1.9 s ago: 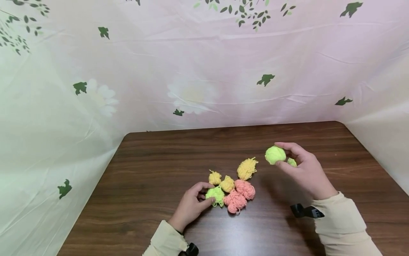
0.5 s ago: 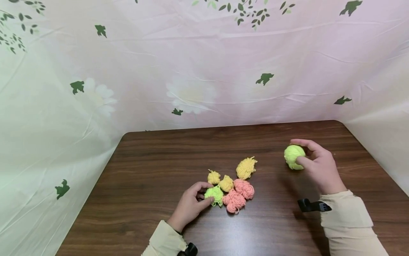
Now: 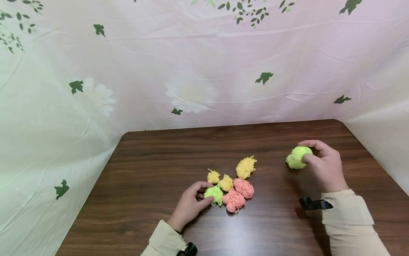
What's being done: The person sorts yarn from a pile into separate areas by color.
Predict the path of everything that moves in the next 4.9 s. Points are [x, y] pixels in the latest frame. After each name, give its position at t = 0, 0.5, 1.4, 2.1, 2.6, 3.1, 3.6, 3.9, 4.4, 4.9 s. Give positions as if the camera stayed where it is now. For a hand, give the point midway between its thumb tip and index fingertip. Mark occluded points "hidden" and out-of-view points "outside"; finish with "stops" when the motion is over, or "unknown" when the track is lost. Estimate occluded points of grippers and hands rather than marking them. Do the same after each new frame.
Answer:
smooth lime green yarn ball: [302, 155] [308, 158] [314, 160] [312, 161] [311, 161] stops
shaggy lime green yarn ball: [214, 195] [214, 195] hidden hidden hidden [214, 195] [214, 194] [213, 194] [213, 190] [222, 185]
right hand: [308, 152] [314, 152] [319, 156] [320, 159] [318, 159] stops

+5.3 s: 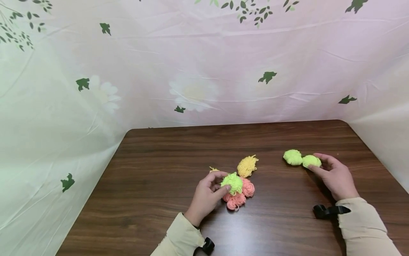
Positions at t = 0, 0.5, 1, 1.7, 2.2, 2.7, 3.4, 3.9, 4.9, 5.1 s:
shaggy lime green yarn ball: [232, 183] [247, 179] [264, 177] [283, 174] [287, 175] [290, 169] [292, 166] [292, 167] [287, 166] [287, 167]
left hand: [233, 183] [248, 178] [265, 176] [284, 173] [288, 174] [292, 168] [295, 167] [295, 167] [294, 163] [294, 162]

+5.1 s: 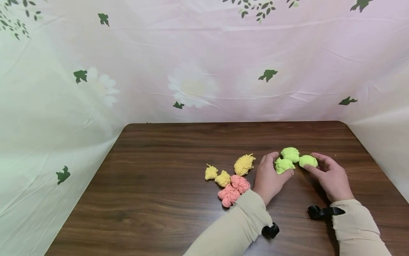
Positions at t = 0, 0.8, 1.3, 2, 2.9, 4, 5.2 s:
left hand: [291, 162] [277, 159] [262, 157] [236, 156] [220, 154] [215, 161] [216, 171]
right hand: [314, 160] [315, 160] [316, 158] [312, 152] [296, 154] [277, 161] [258, 167]

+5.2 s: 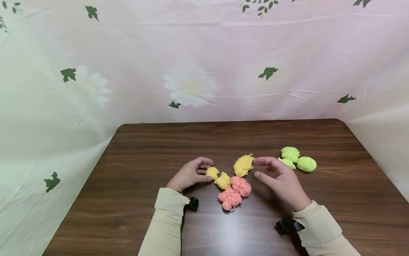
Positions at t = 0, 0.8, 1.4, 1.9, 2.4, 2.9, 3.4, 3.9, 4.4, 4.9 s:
small yellow yarn ball: [212, 173] [213, 173] [212, 173] [211, 173] [212, 173] [212, 172] [211, 169] [211, 166] [205, 161] [191, 155]
left hand: [215, 172] [216, 173] [216, 173] [216, 173] [215, 172] [215, 172] [214, 170] [213, 167] [206, 162] [193, 156]
right hand: [259, 169] [249, 173] [240, 173] [232, 174] [226, 177] [223, 183] stops

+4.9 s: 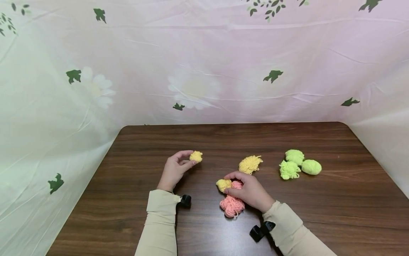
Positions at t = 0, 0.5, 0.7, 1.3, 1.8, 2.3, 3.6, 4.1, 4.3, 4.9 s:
small yellow yarn ball: [196, 157] [188, 155] [184, 155] [183, 160] stops
left hand: [197, 158] [189, 156] [185, 156] [184, 159] [183, 159] [178, 152] [202, 169] [208, 179] [209, 181] [215, 189]

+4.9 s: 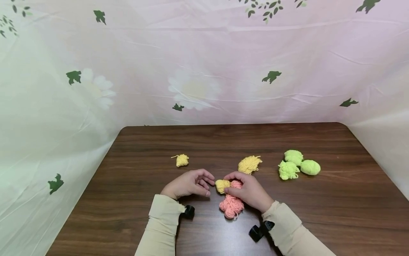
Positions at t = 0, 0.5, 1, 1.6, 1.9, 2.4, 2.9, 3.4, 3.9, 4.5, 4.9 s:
left hand: [215, 189] [222, 188] [225, 189] [223, 187] [223, 187] [224, 187] [223, 187] stops
right hand: [227, 186] [227, 186] [228, 186] [236, 176] [241, 172] [246, 165] [253, 159] [251, 161] [250, 164] stops

